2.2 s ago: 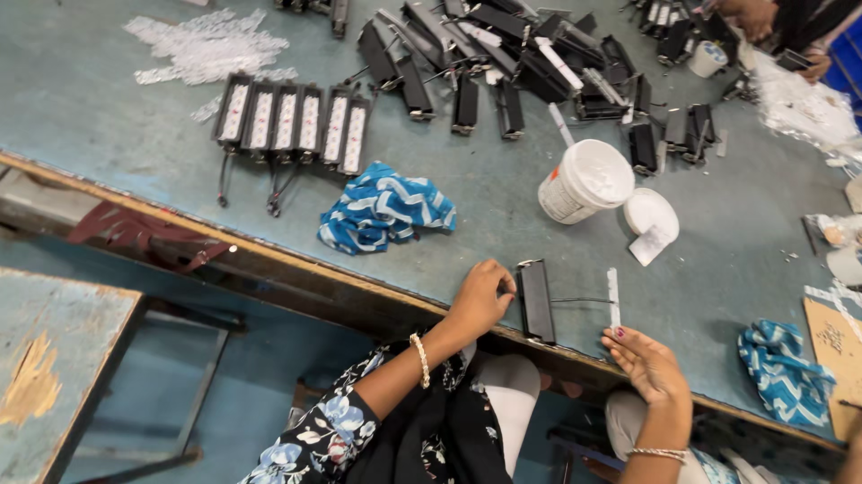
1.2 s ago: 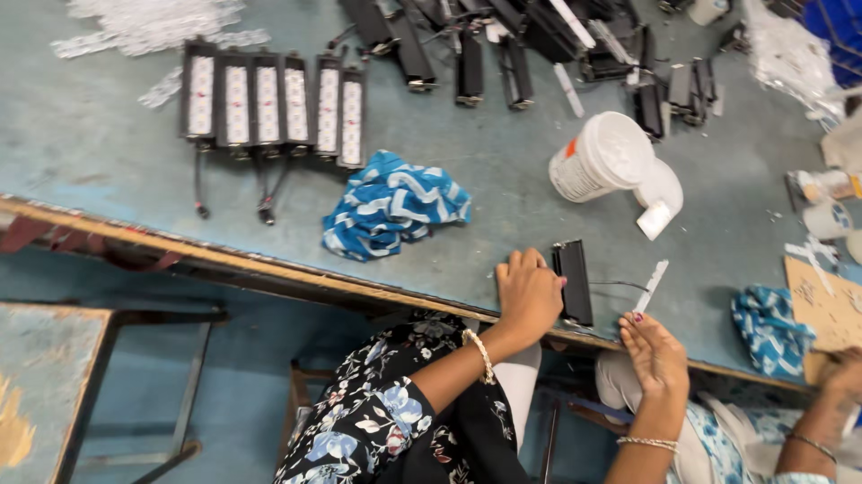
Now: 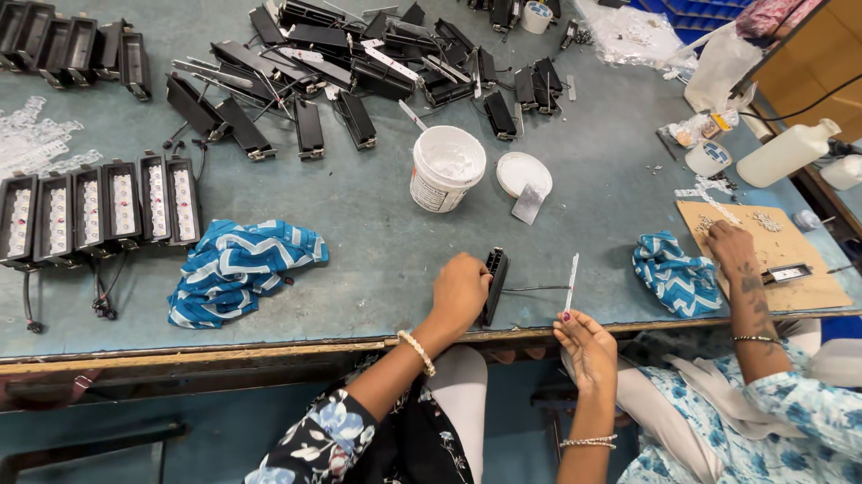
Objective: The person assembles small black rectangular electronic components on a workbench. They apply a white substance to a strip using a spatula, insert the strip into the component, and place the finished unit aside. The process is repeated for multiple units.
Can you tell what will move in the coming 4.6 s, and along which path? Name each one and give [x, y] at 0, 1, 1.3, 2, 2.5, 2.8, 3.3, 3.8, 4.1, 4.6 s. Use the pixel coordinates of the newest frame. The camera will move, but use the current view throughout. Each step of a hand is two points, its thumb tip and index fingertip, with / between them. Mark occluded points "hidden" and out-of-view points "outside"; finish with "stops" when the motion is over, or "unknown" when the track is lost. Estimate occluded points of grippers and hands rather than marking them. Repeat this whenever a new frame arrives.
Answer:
black rectangular light housing: [494, 286] [483, 282] [480, 280] [473, 283] [460, 279] [472, 280] [534, 283] stops
white LED strip: [571, 284] [568, 277] [564, 279] [563, 278] [547, 278] [568, 283] [641, 286] [651, 281] stops
left hand: [488, 275]/[483, 276] [473, 271]/[463, 272] [476, 272]/[466, 272] [461, 276]/[455, 274] [447, 272]/[441, 272] [461, 271]/[457, 276] [521, 275]/[519, 278] [528, 272]/[526, 277] stops
right hand: [568, 318]/[566, 312] [561, 306]/[559, 302] [559, 308]/[558, 303] [559, 307]/[557, 302] [555, 307]/[552, 303] [563, 315]/[560, 310] [628, 324]/[624, 320] stops

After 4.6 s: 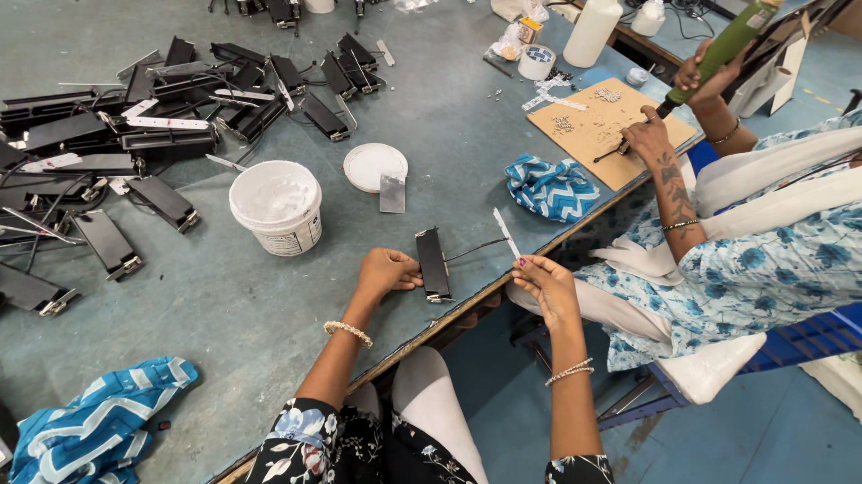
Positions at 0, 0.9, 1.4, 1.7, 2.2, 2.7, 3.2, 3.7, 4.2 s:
left hand: [417, 262]/[418, 267] [416, 264]/[416, 270] [416, 262]/[416, 268] [416, 262]/[416, 268] [416, 263]/[415, 269] [441, 308]/[417, 212] [440, 305]/[437, 215] [451, 299]/[446, 213] [453, 297]/[457, 216]
right hand: [526, 261]/[520, 260] [526, 262]/[521, 260] [524, 259]/[519, 257] [523, 261]/[522, 257] [517, 268]/[519, 257] [516, 292]/[516, 301] [450, 264]/[449, 258] [457, 255]/[456, 253] [463, 259]/[460, 257]

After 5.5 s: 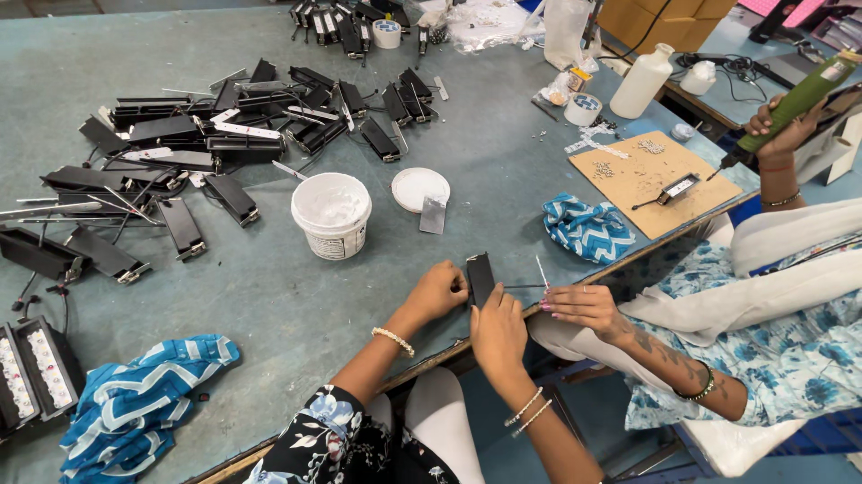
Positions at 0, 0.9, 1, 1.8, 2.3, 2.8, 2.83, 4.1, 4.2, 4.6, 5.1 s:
black rectangular light housing: [481, 280] [481, 293] [480, 290] [387, 335] [378, 346] [372, 340] [372, 340] [350, 361] [345, 360] [329, 362] [351, 379]
white LED strip: [543, 276] [534, 277] [531, 277] [439, 330] [421, 346] [415, 352] [415, 352] [395, 369] [389, 375] [376, 390] [364, 396]
left hand: [464, 293]/[459, 289] [466, 299]/[458, 291] [466, 296]/[458, 290] [367, 339]/[370, 338] [359, 340]/[359, 345] [354, 339]/[353, 344] [353, 339]/[353, 343] [342, 349]/[330, 356] [336, 351]/[322, 357] [320, 354]/[302, 368] [320, 372]/[294, 367]
right hand: [473, 309]/[503, 284] [538, 278]/[539, 290] [541, 288]/[539, 296] [446, 315]/[444, 326] [433, 329]/[431, 340] [426, 332]/[425, 343] [426, 332]/[426, 343] [406, 346]/[405, 357] [402, 352]/[402, 363] [390, 369]/[384, 378] [386, 372]/[372, 379]

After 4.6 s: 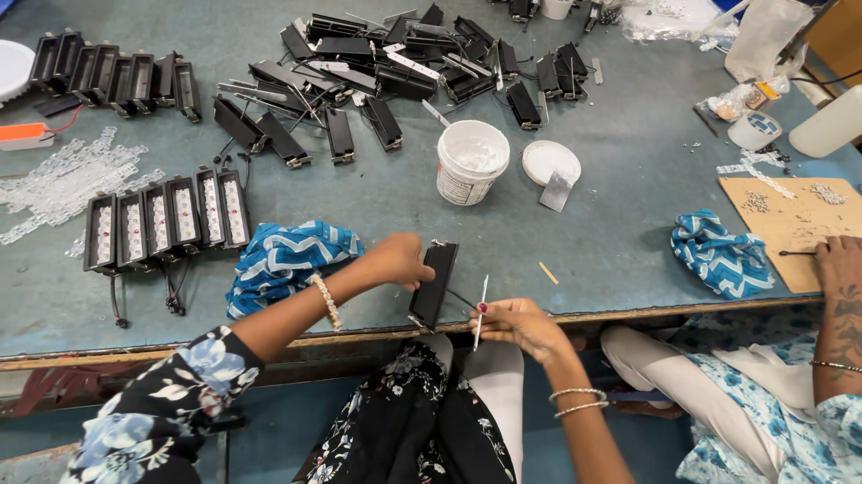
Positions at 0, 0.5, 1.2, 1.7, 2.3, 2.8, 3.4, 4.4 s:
black rectangular light housing: [434, 284] [461, 297] [452, 288] [433, 298] [422, 302] [424, 303] [429, 301] [415, 300]
white LED strip: [481, 312] [471, 310] [467, 320] [466, 309] [460, 310] [460, 314] [460, 317] [440, 306]
left hand: [429, 275]/[411, 281] [437, 282]/[416, 271] [446, 262]/[428, 265] [415, 260]/[404, 275] [404, 282]/[406, 272] [408, 301]/[403, 299] [418, 293]/[406, 295] [401, 289]/[396, 295]
right hand: [485, 307]/[475, 315] [484, 306]/[467, 310] [483, 306]/[465, 307] [473, 304]/[460, 311] [463, 304]/[454, 315] [464, 308]/[453, 317] [464, 312]/[452, 320] [448, 303]/[440, 310]

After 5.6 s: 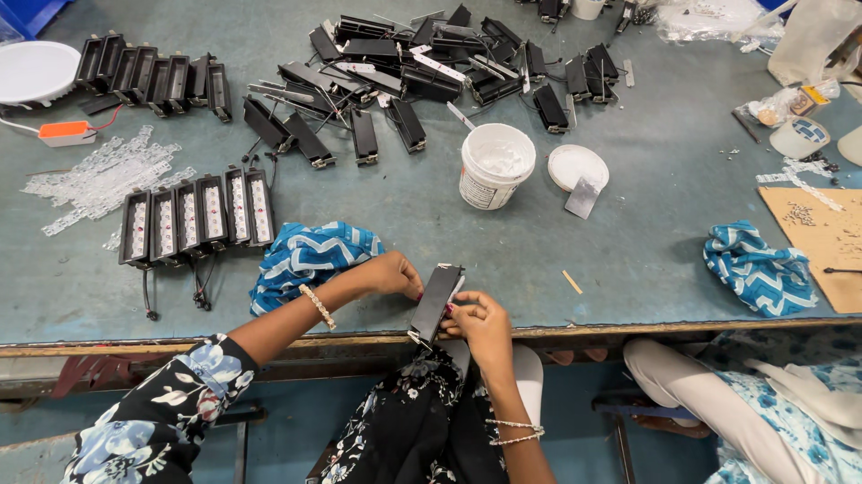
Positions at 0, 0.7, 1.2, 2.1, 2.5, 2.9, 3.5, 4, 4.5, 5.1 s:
black rectangular light housing: [435, 302] [435, 300] [428, 295] [427, 289] [428, 293] [434, 305] [439, 307] [444, 302] [556, 280] [671, 195]
left hand: [416, 296]/[420, 294] [417, 293]/[419, 291] [414, 286]/[417, 287] [410, 282]/[410, 286] [407, 282]/[412, 278] [409, 280]/[410, 283] [413, 280]/[417, 283] [417, 293]/[421, 295] [425, 292]/[429, 285] [354, 316]/[360, 310]
right hand: [454, 307]/[453, 298] [446, 316]/[451, 292] [434, 312]/[445, 294] [432, 309]/[443, 285] [432, 309]/[440, 288] [430, 315]/[446, 290] [432, 315]/[449, 294] [460, 294]/[444, 283] [576, 293]/[580, 273] [667, 212]/[690, 195]

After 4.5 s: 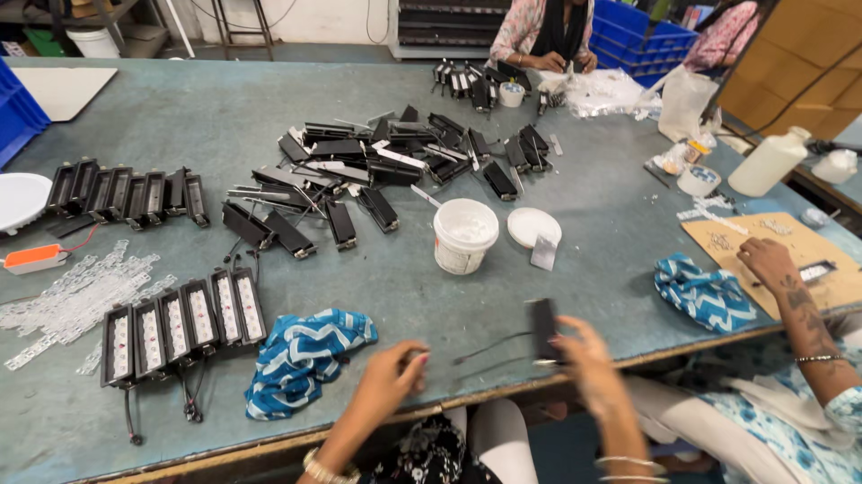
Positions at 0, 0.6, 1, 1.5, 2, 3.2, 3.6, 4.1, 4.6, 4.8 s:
black rectangular light housing: [544, 331] [620, 244] [606, 257] [606, 257] [606, 257] [606, 257] [606, 257] hidden hidden hidden
blue and white patterned cloth: [306, 359] [306, 359] [306, 359] [306, 359] [294, 375] [315, 357] [306, 362] [317, 376] [310, 390] [252, 384]
left hand: [425, 361]/[428, 354] [351, 399]/[357, 391] [362, 365]/[365, 351] outside [357, 467]/[366, 385] [261, 326]/[282, 360] [292, 340]/[306, 346] [281, 332]/[301, 348] [294, 347]/[304, 368] [255, 361]/[238, 356]
right hand: [562, 341]/[561, 322] [620, 258]/[635, 241] [571, 274]/[571, 264] [344, 386]/[346, 347] [302, 382]/[298, 371] [331, 363]/[326, 355] [324, 398]/[310, 378] [327, 396]/[320, 367] [321, 391]/[316, 384] [339, 314]/[341, 305]

